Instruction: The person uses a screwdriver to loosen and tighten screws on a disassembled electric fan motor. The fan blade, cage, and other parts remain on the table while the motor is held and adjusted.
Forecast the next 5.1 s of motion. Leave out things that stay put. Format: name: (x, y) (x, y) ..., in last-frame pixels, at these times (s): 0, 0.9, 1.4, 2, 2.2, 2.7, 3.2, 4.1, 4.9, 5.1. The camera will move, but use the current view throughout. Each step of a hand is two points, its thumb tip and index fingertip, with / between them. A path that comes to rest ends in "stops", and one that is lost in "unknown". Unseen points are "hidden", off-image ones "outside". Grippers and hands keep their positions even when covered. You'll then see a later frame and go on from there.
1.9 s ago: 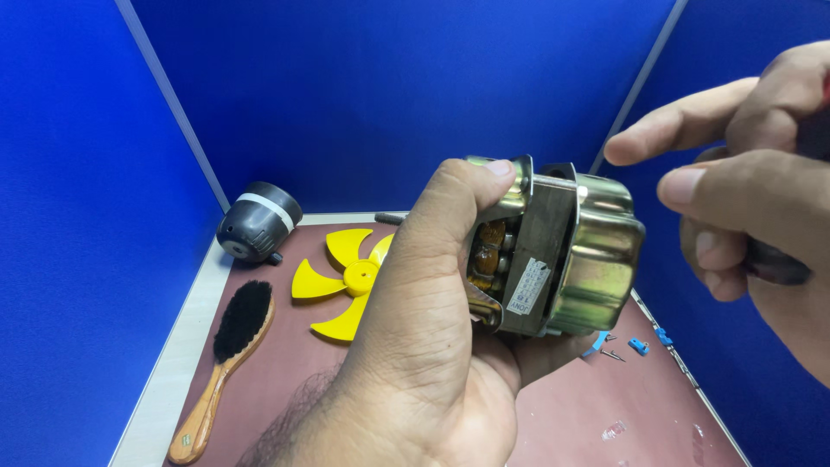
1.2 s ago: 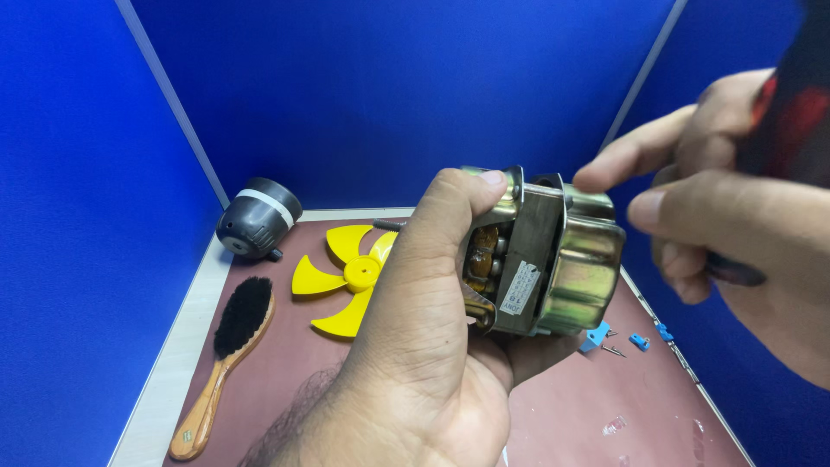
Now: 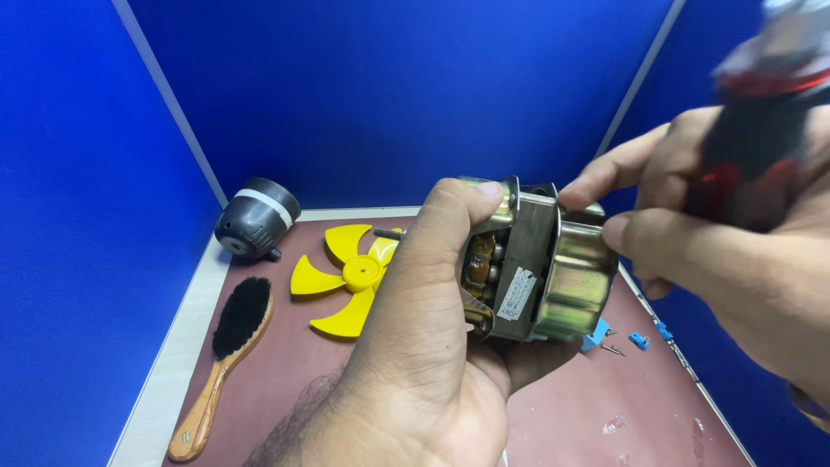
metal fan motor: (527, 261) (515, 264) (409, 296) (404, 354) (409, 357) (412, 360) stops
red and black screwdriver: (765, 110) (687, 138) (580, 242) (532, 365) (519, 368) (504, 366) (493, 356) (486, 341) (468, 346) (467, 324)
left hand: (486, 198)/(518, 216) (502, 199)/(462, 230) (449, 295)/(395, 269) (434, 386)/(389, 330) (435, 394)/(394, 332) (425, 402)/(393, 335) (429, 405)/(393, 334) stops
right hand: (634, 221)/(674, 236) (595, 232)/(628, 240) (582, 311)/(606, 308) (574, 398)/(550, 359) (555, 393)/(525, 357) (533, 385)/(519, 371) (515, 375)/(488, 352) (503, 326)/(532, 313) (474, 305)/(477, 317) (506, 273)/(476, 297)

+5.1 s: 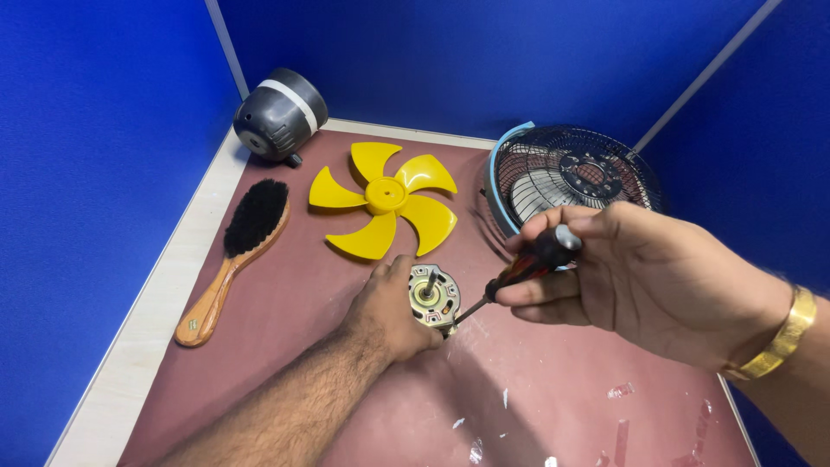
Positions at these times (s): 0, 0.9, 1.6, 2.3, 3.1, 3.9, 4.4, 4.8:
metal fan motor: (432, 298) (435, 297) hidden hidden hidden (470, 280) (469, 286) (468, 287)
red and black screwdriver: (512, 276) (507, 279) (515, 270) (499, 267) (469, 278) (526, 269) (508, 274) (515, 269)
left hand: (437, 348)/(407, 260) (475, 331)/(423, 226) (531, 298)/(530, 250) (491, 291)/(490, 252) (460, 284)/(461, 249) (491, 306)/(491, 250) (494, 300)/(499, 250) (515, 302)/(505, 239)
right hand: (576, 223)/(529, 247) (494, 227)/(574, 275) (537, 268)/(517, 255) (534, 289)/(554, 274) (549, 287)/(557, 285) (565, 262)/(534, 230) (539, 273)/(531, 267) (536, 270)/(515, 247)

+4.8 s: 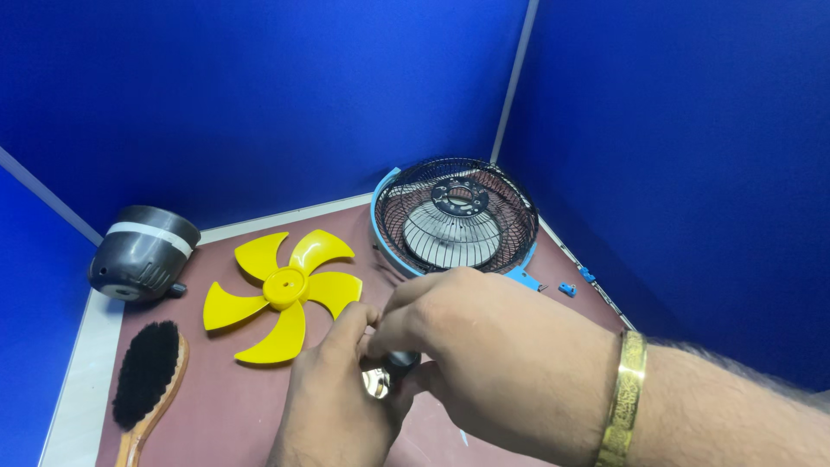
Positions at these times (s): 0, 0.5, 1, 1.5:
left hand: (425, 377)/(395, 321) (413, 376)/(395, 319) (405, 385)/(387, 328) (409, 389)/(398, 323)
right hand: (392, 384)/(370, 366) (372, 383)/(366, 364) (398, 388)/(375, 379) (403, 375)/(392, 366)

